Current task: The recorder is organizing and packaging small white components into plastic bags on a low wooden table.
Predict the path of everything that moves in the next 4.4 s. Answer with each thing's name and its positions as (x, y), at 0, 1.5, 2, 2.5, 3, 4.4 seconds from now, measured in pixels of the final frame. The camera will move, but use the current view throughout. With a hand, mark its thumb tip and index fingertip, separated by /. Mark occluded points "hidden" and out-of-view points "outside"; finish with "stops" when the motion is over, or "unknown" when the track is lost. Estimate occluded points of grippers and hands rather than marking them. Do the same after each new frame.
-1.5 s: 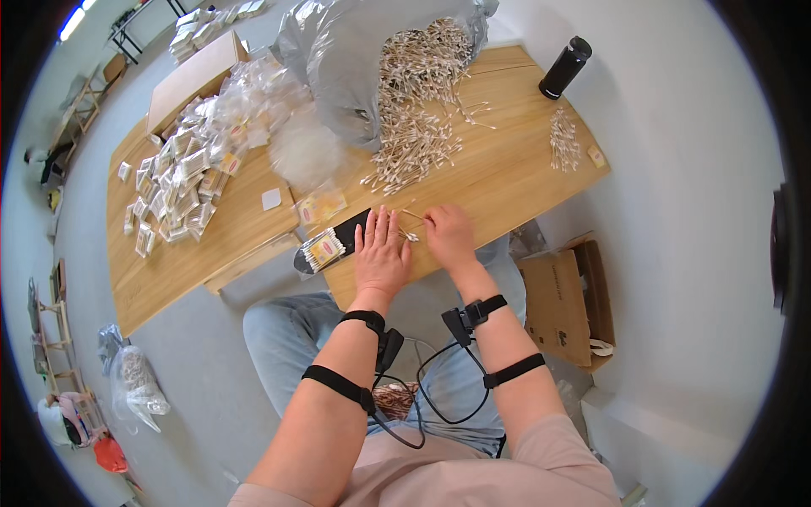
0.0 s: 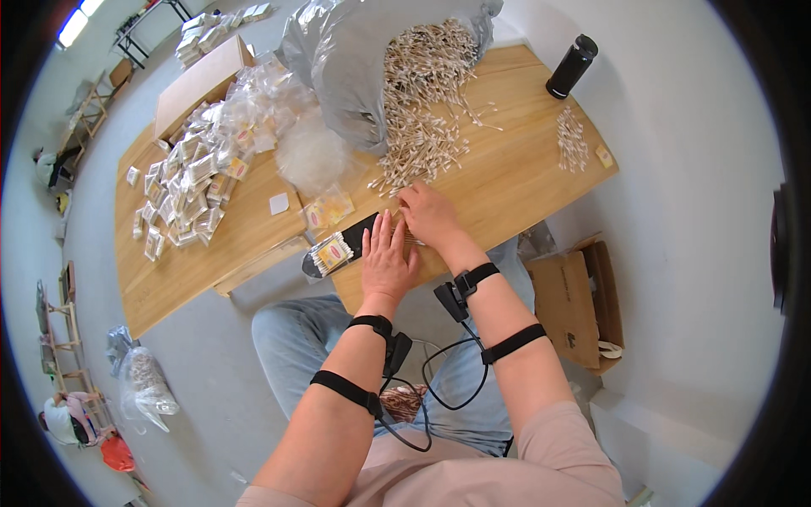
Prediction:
right hand: (403, 207)/(403, 203) (417, 216)/(421, 212) (424, 213)/(428, 205) (430, 212)/(435, 209) (423, 221)/(428, 217) (429, 219)/(435, 217)

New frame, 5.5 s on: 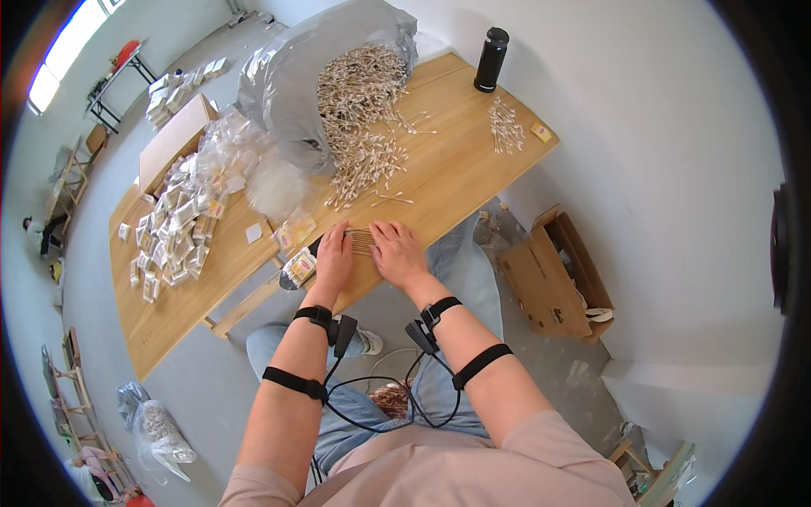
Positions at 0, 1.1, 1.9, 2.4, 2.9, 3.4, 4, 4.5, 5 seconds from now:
left hand: (349, 235)/(347, 222) (367, 241)/(355, 219) (368, 234)/(358, 214) (370, 246)/(355, 226) (371, 251)/(354, 229) stops
right hand: (373, 248)/(373, 226) (371, 255)/(383, 220) (369, 250)/(371, 217) (373, 249)/(375, 217) (376, 236)/(373, 210) (378, 235)/(377, 232) (388, 246)/(385, 238) (373, 215)/(371, 212) (378, 238)/(379, 235)

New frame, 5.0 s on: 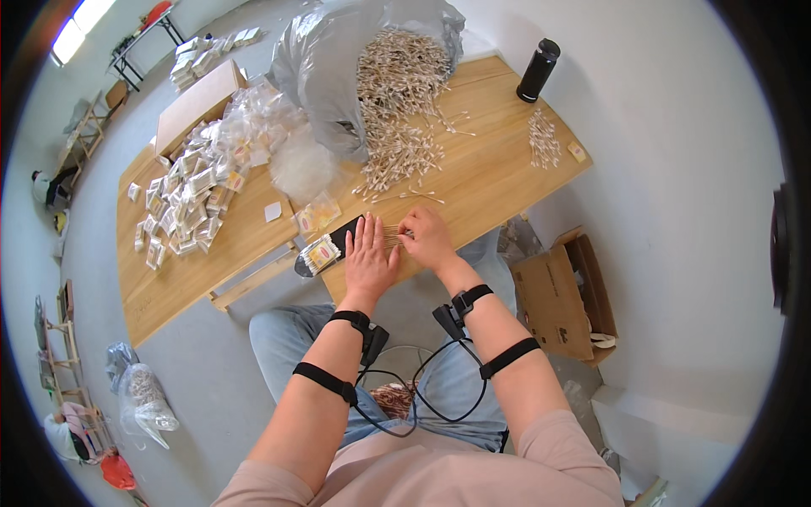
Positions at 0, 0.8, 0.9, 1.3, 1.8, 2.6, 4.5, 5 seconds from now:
right hand: (402, 234)/(403, 231) (398, 221)/(399, 219) (399, 223)/(400, 218) (399, 249)/(402, 215) (398, 246)/(401, 215) (394, 245)/(391, 215) (415, 234)/(407, 229) unknown

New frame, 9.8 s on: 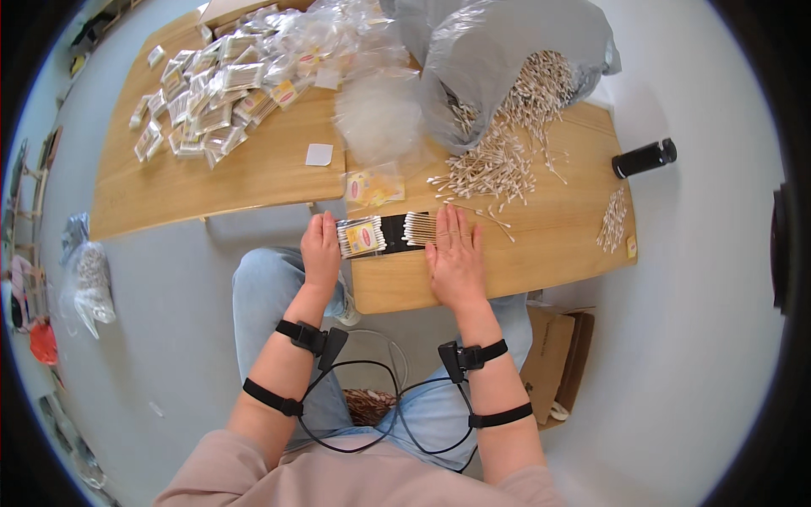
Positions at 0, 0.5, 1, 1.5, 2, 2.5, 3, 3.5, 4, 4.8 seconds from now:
bunch of cotton swabs: (426, 228) (412, 230) (398, 231) (382, 233) (378, 235) (376, 235) (371, 237) (369, 237) (369, 237) hidden
small clear bag with yellow label: (361, 236) (362, 237) (361, 237) (362, 237) (363, 237) (364, 237) (364, 238) (361, 239) (362, 238) (331, 236)
left hand: (329, 214)/(333, 224) (340, 209)/(337, 233) (336, 208)/(335, 236) (337, 208)/(337, 233) (334, 207)/(337, 232) (336, 211)/(343, 235) (337, 211)/(346, 232) (337, 210)/(346, 230) (338, 210)/(346, 232) (386, 237)/(374, 202)

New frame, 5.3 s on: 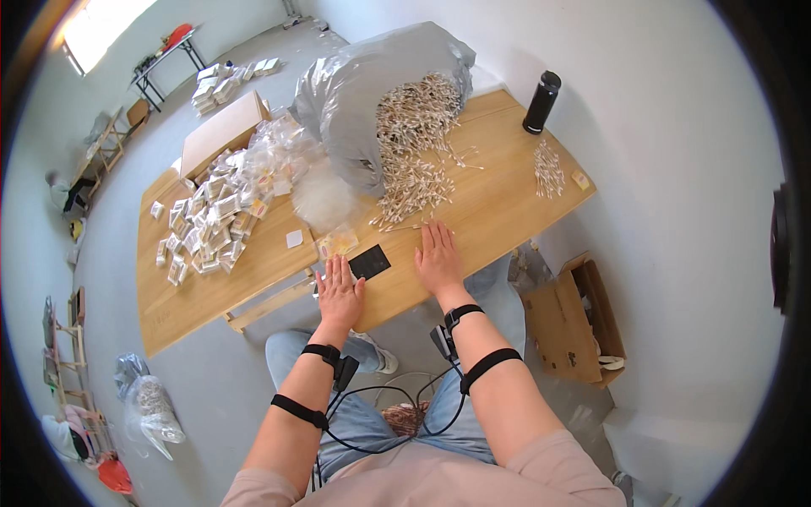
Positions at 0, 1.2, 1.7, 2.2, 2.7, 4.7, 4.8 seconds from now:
small clear bag with yellow label: (319, 284) (338, 281) stops
left hand: (364, 281)/(344, 258) (409, 274)/(395, 251) (412, 276)/(398, 254) (412, 281)/(398, 258) stops
right hand: (419, 249)/(427, 224) (429, 230)/(444, 208) (432, 233)/(445, 213) (431, 238)/(443, 219) (431, 239)/(443, 219) unknown

